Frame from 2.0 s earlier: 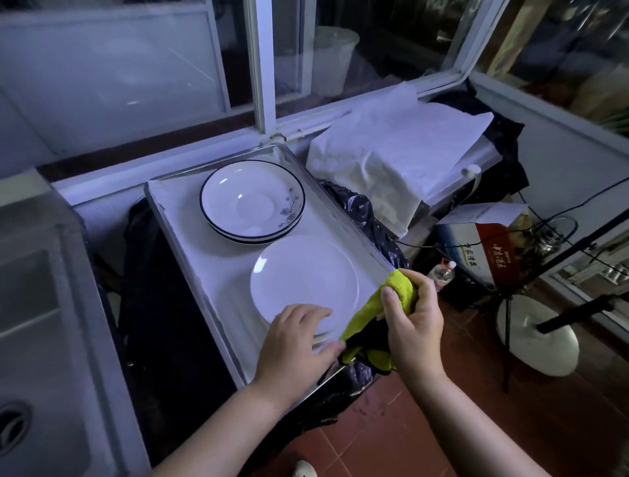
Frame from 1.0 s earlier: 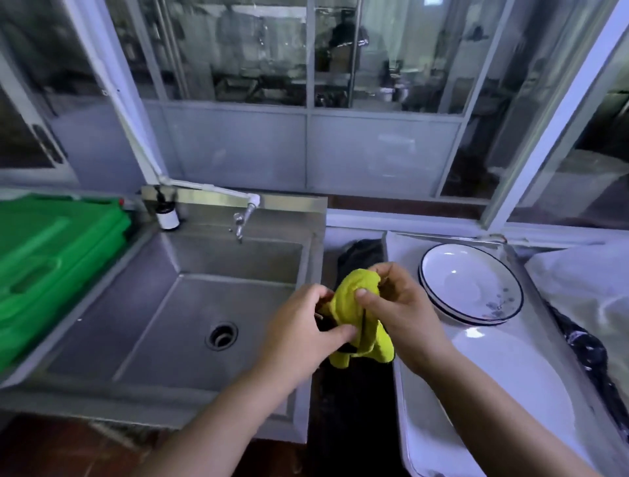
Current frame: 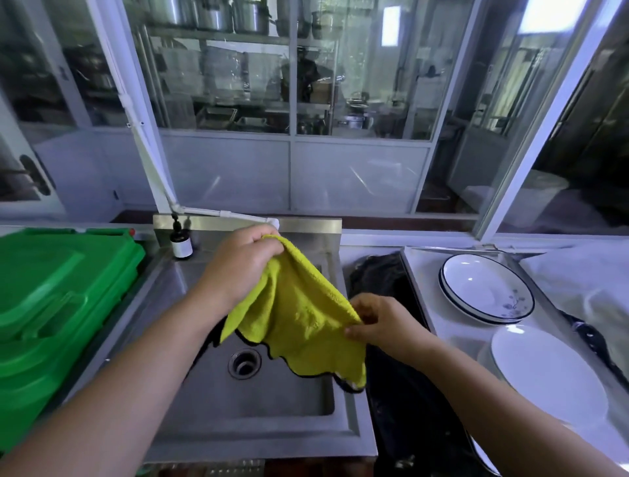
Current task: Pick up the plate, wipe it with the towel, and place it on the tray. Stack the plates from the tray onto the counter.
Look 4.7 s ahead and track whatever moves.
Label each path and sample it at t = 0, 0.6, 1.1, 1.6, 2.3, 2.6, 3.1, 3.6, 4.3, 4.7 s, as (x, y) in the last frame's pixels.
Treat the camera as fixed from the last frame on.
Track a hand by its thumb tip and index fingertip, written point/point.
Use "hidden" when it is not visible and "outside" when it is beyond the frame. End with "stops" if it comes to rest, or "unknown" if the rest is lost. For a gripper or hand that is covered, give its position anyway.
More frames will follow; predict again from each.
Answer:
yellow towel with black trim: (295, 313) (284, 363) (280, 448) (294, 454) (272, 437) (272, 437) (272, 437) hidden hidden hidden
stack of small white plates: (546, 374) (546, 374) (546, 374) (546, 374) (546, 374) (546, 374) (569, 347) (563, 346) (589, 335) outside
left hand: (279, 247)/(273, 257) (228, 320)/(217, 339) (207, 452)/(226, 440) (248, 430)/(251, 417) (470, 366)/(467, 365) (510, 344)/(493, 348) (506, 341)/(500, 352) (519, 347)/(496, 351) (542, 339)/(526, 337) outside/(615, 393)
right hand: (343, 335)/(345, 325) (342, 341)/(346, 344) (324, 436)/(329, 433) (346, 430)/(347, 441) (585, 422)/(576, 414) (601, 397)/(606, 395) (582, 385)/(582, 395) (571, 376)/(570, 392) (595, 375)/(599, 378) outside

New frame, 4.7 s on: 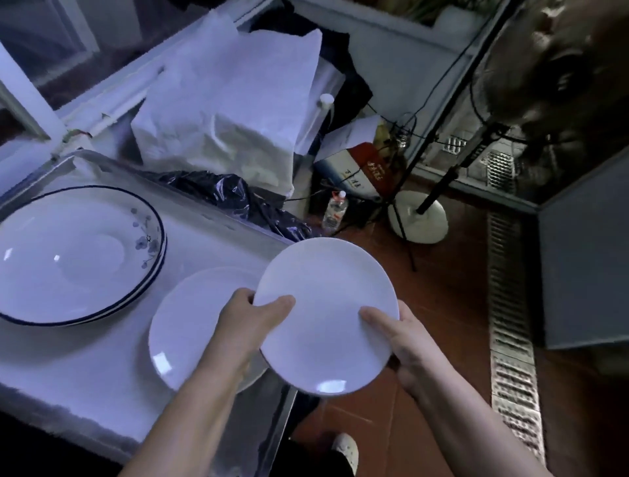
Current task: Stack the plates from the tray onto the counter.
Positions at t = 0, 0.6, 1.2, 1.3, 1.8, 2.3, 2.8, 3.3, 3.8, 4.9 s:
stack of small white plates: (326, 316) (617, 469) outside outside outside outside outside outside outside outside
left hand: (296, 295)/(276, 297) (609, 439)/(565, 407) outside outside outside outside outside outside outside outside
right hand: (361, 310)/(369, 299) outside outside outside outside outside outside outside outside outside

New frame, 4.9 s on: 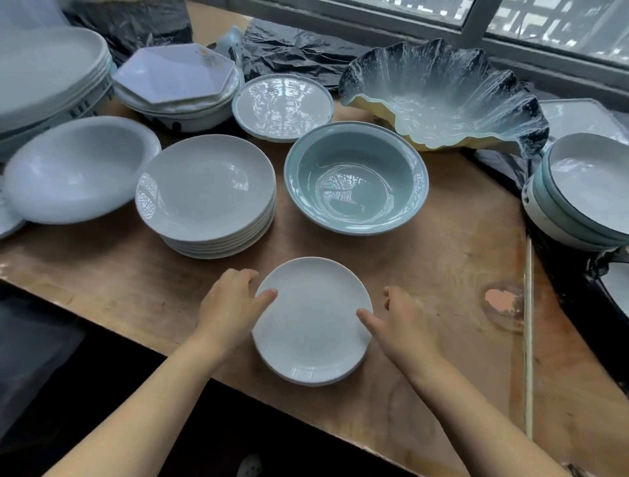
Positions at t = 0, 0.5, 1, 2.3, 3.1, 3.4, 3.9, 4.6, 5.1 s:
left hand: (274, 284)/(256, 271) (90, 382)/(69, 374) unknown
right hand: (361, 307)/(384, 292) (234, 345)/(229, 330) outside unknown

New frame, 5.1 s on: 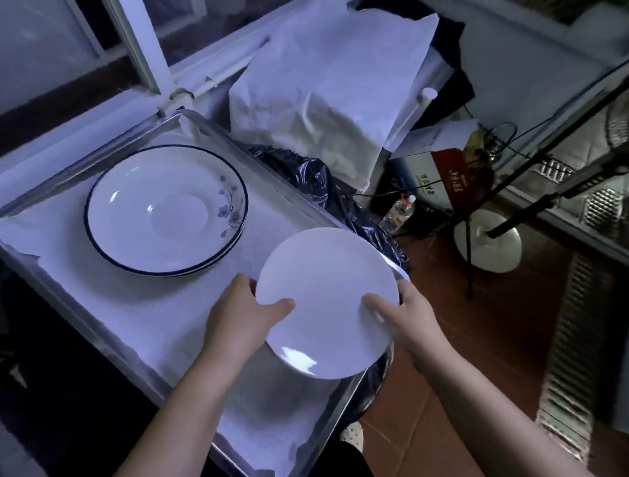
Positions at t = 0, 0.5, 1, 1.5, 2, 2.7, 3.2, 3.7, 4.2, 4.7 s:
stack of small white plates: (327, 302) (567, 397) outside hidden hidden hidden hidden hidden hidden hidden
left hand: (289, 298)/(265, 291) (513, 360)/(485, 339) outside outside unknown
right hand: (366, 297)/(375, 291) (623, 425)/(605, 415) outside unknown

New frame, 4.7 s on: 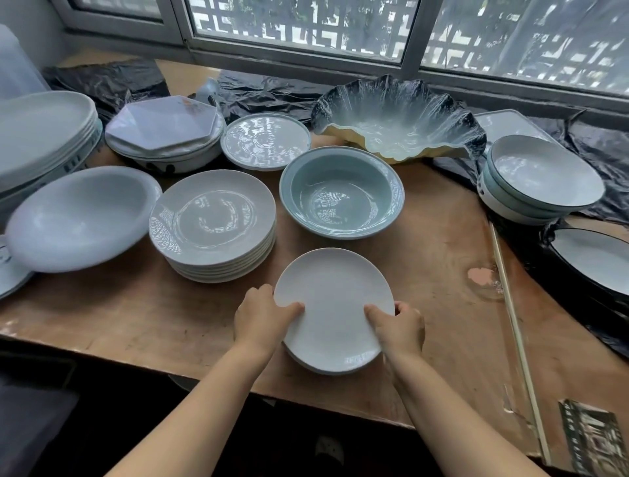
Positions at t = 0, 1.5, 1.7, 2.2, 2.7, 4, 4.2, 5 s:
left hand: (300, 300)/(279, 304) (248, 299)/(228, 296) (178, 390)/(147, 400) unknown
right hand: (365, 303)/(371, 310) (314, 286)/(311, 274) (254, 330)/(252, 323) outside unknown

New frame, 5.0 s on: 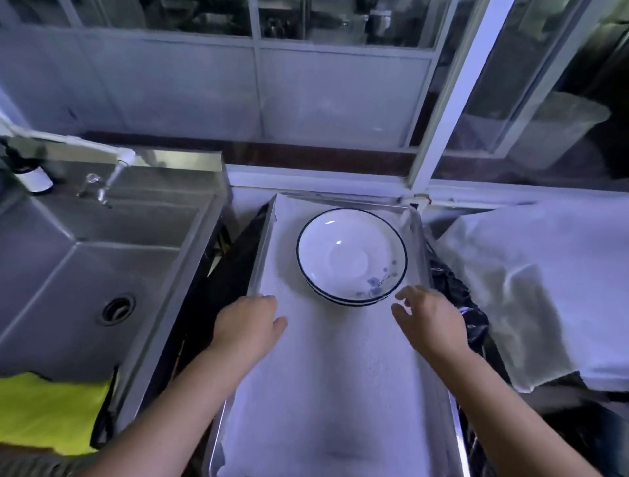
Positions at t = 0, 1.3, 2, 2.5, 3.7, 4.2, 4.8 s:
stack of black-rimmed floral bowls: (352, 256) (346, 275) outside hidden hidden hidden hidden
left hand: (281, 311)/(268, 309) (296, 265)/(287, 275) (336, 448)/(324, 443) unknown
right hand: (398, 301)/(397, 292) (395, 280)/(397, 281) outside unknown

